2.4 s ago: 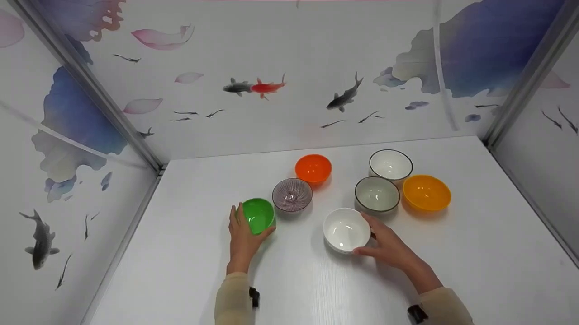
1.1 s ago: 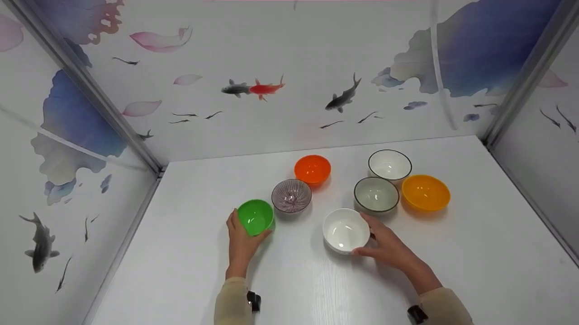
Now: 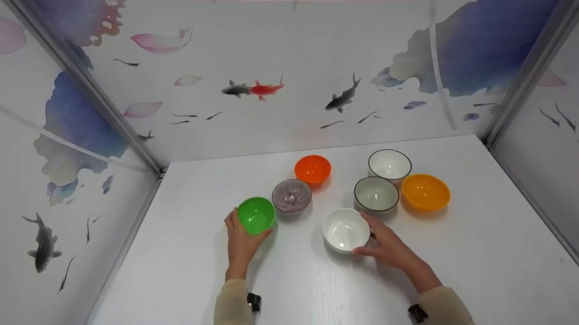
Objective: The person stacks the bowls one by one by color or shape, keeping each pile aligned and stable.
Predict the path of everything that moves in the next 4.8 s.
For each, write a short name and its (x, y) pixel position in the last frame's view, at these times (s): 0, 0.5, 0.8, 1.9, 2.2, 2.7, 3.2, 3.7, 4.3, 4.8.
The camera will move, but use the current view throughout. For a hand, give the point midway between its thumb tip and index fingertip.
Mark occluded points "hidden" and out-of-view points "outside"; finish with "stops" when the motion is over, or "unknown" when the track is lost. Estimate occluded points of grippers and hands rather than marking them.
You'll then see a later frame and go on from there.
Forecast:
green plastic bowl: (256, 216) (258, 212) (260, 210) (280, 208) (286, 208) (298, 211) (307, 211) (314, 214) (317, 215) (319, 215)
left hand: (259, 218) (262, 215) (264, 213) (282, 211) (289, 211) (300, 213) (309, 214) (315, 215) (318, 217) (320, 217)

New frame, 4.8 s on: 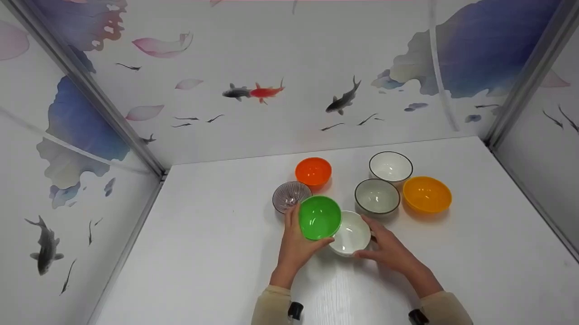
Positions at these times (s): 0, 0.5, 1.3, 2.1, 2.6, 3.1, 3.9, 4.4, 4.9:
green plastic bowl: (319, 218) (325, 219) (341, 224) (348, 230) stops
left hand: (320, 220) (326, 221) (340, 226) (347, 230) stops

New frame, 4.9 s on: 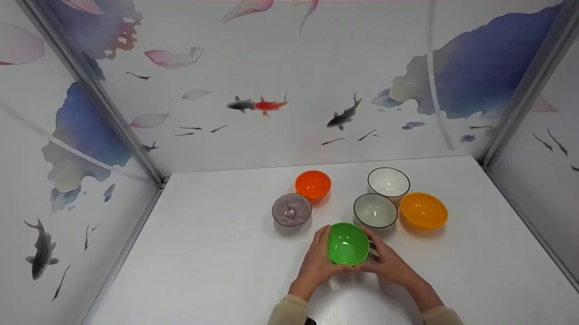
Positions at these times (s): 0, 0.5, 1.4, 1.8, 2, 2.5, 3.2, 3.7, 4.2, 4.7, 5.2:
left hand: (346, 246) (342, 245) (339, 244) (336, 237) (331, 233) (321, 221) (306, 217) (297, 220) stops

